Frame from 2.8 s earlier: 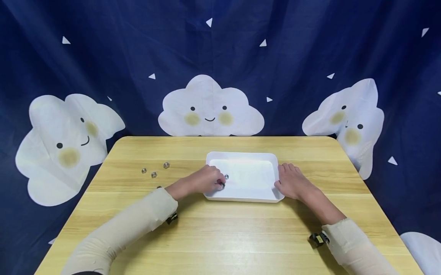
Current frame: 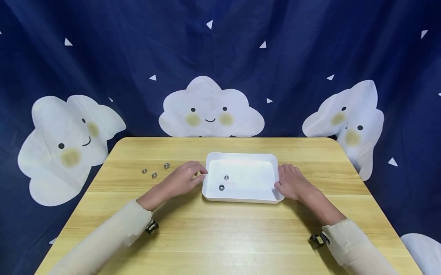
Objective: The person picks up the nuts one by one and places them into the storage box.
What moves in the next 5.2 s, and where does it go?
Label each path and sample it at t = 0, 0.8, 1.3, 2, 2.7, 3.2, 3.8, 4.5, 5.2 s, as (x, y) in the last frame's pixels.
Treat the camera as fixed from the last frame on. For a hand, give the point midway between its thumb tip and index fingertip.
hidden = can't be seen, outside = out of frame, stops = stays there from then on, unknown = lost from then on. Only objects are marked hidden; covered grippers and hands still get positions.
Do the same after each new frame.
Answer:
left hand: (204, 175) (191, 174) (183, 178) (175, 181) (162, 183) (159, 188) stops

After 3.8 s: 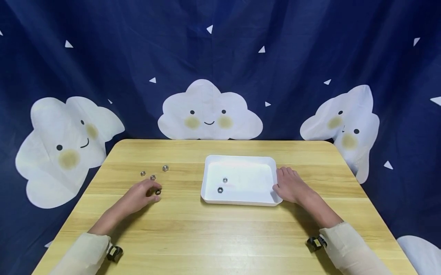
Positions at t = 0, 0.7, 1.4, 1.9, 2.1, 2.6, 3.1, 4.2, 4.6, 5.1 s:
dark metal hex nut: (158, 192) (158, 192) (158, 191) (158, 189) (158, 187) (159, 185) (162, 179) (180, 168) (186, 165) (196, 164)
left hand: (159, 193) (158, 193) (157, 193) (157, 192) (156, 190) (158, 187) (161, 181) (179, 169) (185, 166) (195, 166)

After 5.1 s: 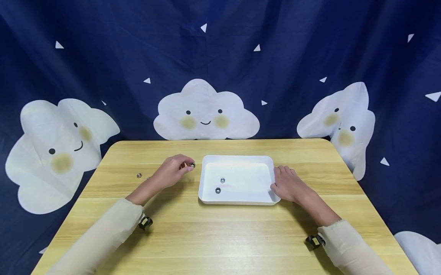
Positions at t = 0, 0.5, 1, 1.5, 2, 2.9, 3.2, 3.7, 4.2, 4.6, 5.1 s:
dark metal hex nut: (193, 165) (203, 165) (212, 167) (219, 172) (226, 181) (229, 190) stops
left hand: (192, 167) (202, 166) (212, 168) (219, 174) (225, 185) (228, 193) (229, 193) (230, 194) (230, 189) (225, 180) (216, 169)

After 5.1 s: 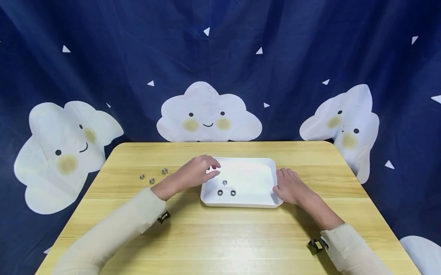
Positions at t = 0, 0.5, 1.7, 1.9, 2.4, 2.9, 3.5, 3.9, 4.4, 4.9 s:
left hand: (218, 171) (210, 171) (192, 170) (189, 171) (184, 171) (178, 172) (171, 172) (167, 173) (162, 174) (160, 174)

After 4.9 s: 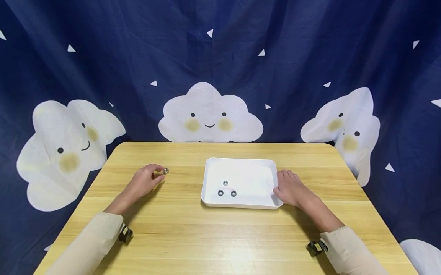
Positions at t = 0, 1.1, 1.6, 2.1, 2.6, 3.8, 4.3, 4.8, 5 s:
silver hex nut: (165, 170) (165, 170) (166, 170) (165, 171) (166, 170) (167, 168) (168, 166) (170, 161) (172, 159)
left hand: (161, 174) (164, 171) (165, 172) (164, 171) (164, 171) (165, 170) (167, 167) (169, 162) (170, 160)

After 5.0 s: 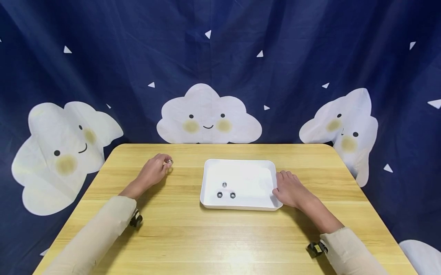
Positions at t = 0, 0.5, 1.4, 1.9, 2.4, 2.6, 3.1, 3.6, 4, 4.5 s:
silver hex nut: (170, 161) (175, 158) (184, 156) (191, 155) (199, 155) (202, 157) (211, 160) (218, 164) (223, 169) (224, 175)
left hand: (168, 162) (174, 159) (184, 155) (191, 155) (198, 156) (201, 157) (209, 160) (217, 165) (222, 170) (223, 176)

